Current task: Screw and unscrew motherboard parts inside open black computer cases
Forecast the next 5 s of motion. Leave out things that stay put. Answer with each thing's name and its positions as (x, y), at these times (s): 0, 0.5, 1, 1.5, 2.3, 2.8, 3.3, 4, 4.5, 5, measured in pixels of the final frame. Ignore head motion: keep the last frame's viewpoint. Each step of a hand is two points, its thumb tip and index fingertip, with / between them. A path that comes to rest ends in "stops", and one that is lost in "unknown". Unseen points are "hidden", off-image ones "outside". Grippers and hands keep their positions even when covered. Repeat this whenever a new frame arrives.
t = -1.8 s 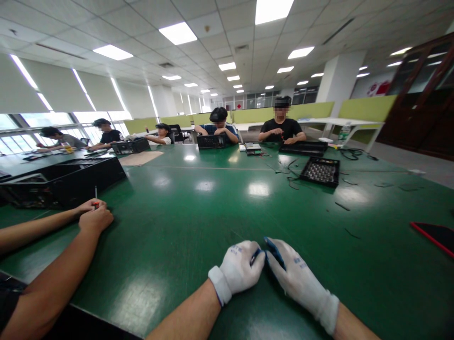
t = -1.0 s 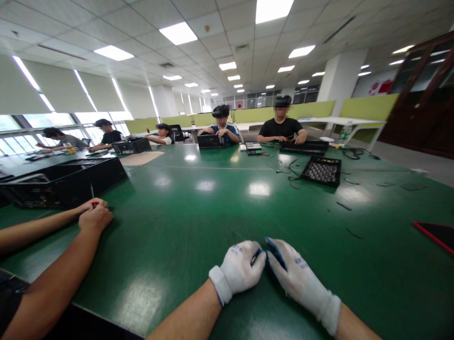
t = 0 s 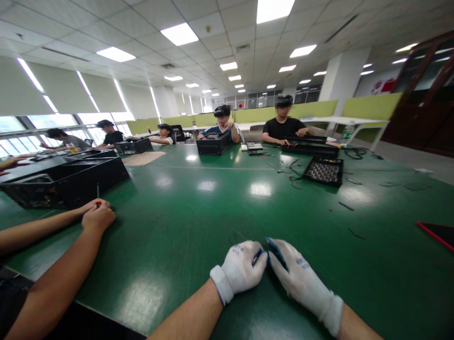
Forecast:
open black computer case with dark motherboard and dark fan: (214, 144) (214, 144) (214, 144) (215, 173) (223, 275) (222, 313) (223, 305) (231, 310) (238, 303) (245, 300)
CPU cooler with dark blue fan: hidden hidden hidden hidden (216, 256) (216, 256) (216, 256) (215, 254) (250, 239) (250, 229)
left hand: (265, 254)/(260, 260) (266, 254)/(261, 260) (220, 200)/(220, 194) (209, 182)/(208, 172) (222, 339)/(224, 322) outside outside outside outside outside
right hand: (273, 261)/(267, 246) (271, 256)/(268, 242) (269, 252)/(266, 240) (268, 249)/(265, 238) (295, 260)/(280, 235) outside outside (229, 267)/(230, 270) (256, 254)/(261, 253) (243, 237)/(255, 231)

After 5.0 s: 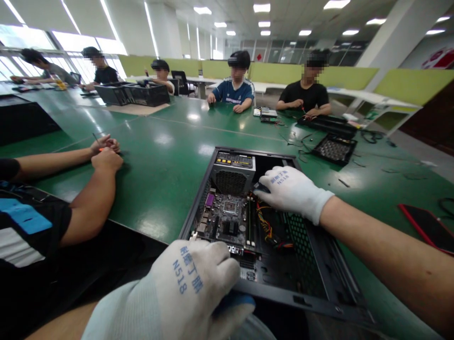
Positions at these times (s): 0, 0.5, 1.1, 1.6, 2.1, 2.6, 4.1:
CPU cooler with dark blue fan: (264, 186) (271, 187) (275, 188) (275, 188) (275, 187) (275, 187) hidden
left hand: (242, 300)/(227, 288) (239, 214)/(240, 200) (236, 214)/(239, 203) (234, 208)/(236, 204) (234, 209)/(234, 204) (234, 209)/(233, 205) (250, 208)/(244, 197)
right hand: (256, 191)/(266, 189) (267, 185)/(269, 185) (270, 187)/(271, 183) (269, 189)/(272, 186) (270, 190)/(272, 186) (270, 189)/(272, 186) (292, 186)/(301, 159)

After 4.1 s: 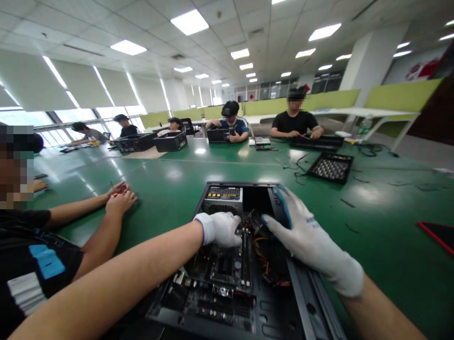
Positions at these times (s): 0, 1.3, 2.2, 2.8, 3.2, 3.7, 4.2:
open black computer case with dark motherboard and dark fan: (238, 260) (144, 213) (108, 200) stops
open black computer case with dark motherboard and round heatsink: (219, 136) (219, 136) (219, 136) (222, 178) (223, 213) (221, 255) (228, 267)
right hand: (267, 217)/(275, 189) (178, 220)/(185, 209) (253, 235)/(255, 223) (253, 236)/(255, 222) (282, 220)/(279, 207) (249, 289)/(261, 294) (247, 270)/(263, 278)

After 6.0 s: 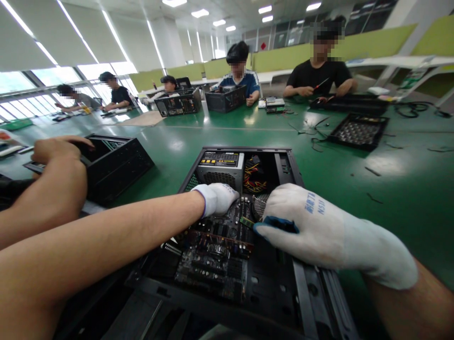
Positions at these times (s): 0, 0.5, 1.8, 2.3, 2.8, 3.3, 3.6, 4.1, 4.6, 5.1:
left hand: (227, 210)/(234, 204) (227, 213)/(228, 205) (225, 222)/(228, 210) (223, 214)/(227, 206) (223, 213)/(226, 204) (224, 212)/(228, 203) (226, 212)/(229, 203) (224, 219)/(229, 208) (229, 223)/(233, 203) (246, 198)/(238, 199)
right hand: (257, 231)/(275, 234) (255, 229)/(274, 234) (257, 228)/(274, 233) (257, 231)/(274, 234) (256, 229)/(274, 234) (257, 231)/(273, 233) (256, 230)/(274, 233) (256, 231)/(274, 233) (255, 228)/(273, 233) (300, 209)/(317, 179)

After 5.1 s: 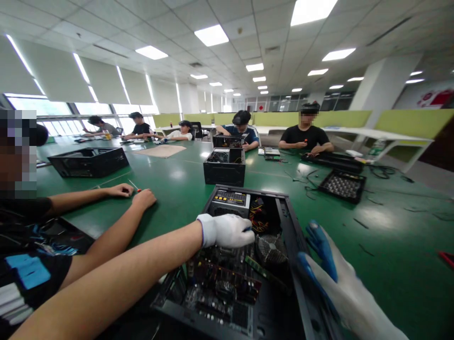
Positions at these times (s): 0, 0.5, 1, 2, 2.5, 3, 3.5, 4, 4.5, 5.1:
open black computer case with dark motherboard and round heatsink: (238, 264) (213, 241) (149, 208) (125, 190) stops
open black computer case with green motherboard: (225, 166) (225, 166) (225, 166) (222, 166) (224, 180) (235, 214) (246, 262) (255, 270) (257, 270) (258, 274)
CPU cooler with turquoise fan: hidden hidden hidden hidden (217, 170) (217, 170) (217, 170) (241, 239) (271, 228) (270, 225)
left hand: (253, 235)/(246, 237) (206, 279)/(217, 271) (218, 261)/(223, 259) (230, 242)/(228, 242) (228, 239)/(226, 240) (228, 276)/(223, 278) (226, 307)/(216, 312) (228, 305)/(218, 313) (228, 303)/(221, 310) (238, 297)/(228, 300)
right hand: (299, 250)/(311, 225) (263, 225)/(256, 207) (179, 204)/(181, 198) (227, 171)/(229, 166) (225, 185)/(234, 181) (241, 244)/(253, 243) (265, 334)/(276, 332) (242, 252)/(249, 247) (271, 246)/(274, 247) (263, 233)/(275, 230)

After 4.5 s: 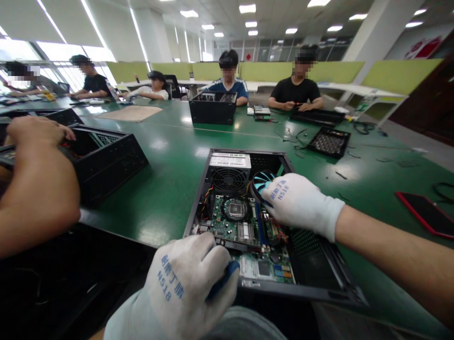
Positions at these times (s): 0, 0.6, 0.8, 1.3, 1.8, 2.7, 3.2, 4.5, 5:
CPU cooler with turquoise fan: (264, 187) (262, 185) (263, 185) (257, 185) (254, 185) (254, 185) (254, 184) (257, 182) (257, 182)
left hand: (232, 264)/(225, 271) (242, 257)/(232, 261) (248, 228)/(242, 220) (240, 216)/(241, 206) (239, 213)/(243, 202) (237, 212)/(239, 201) (238, 212)/(240, 202) (236, 201)/(238, 197) (233, 201)/(235, 198)
right hand: (268, 203)/(271, 204) (261, 192)/(272, 188) (263, 190)/(274, 187) (260, 187)/(270, 182) (263, 185)/(270, 181) (263, 186)/(270, 182) (263, 185)/(271, 183) (262, 185)/(267, 178) (263, 185)/(268, 178)

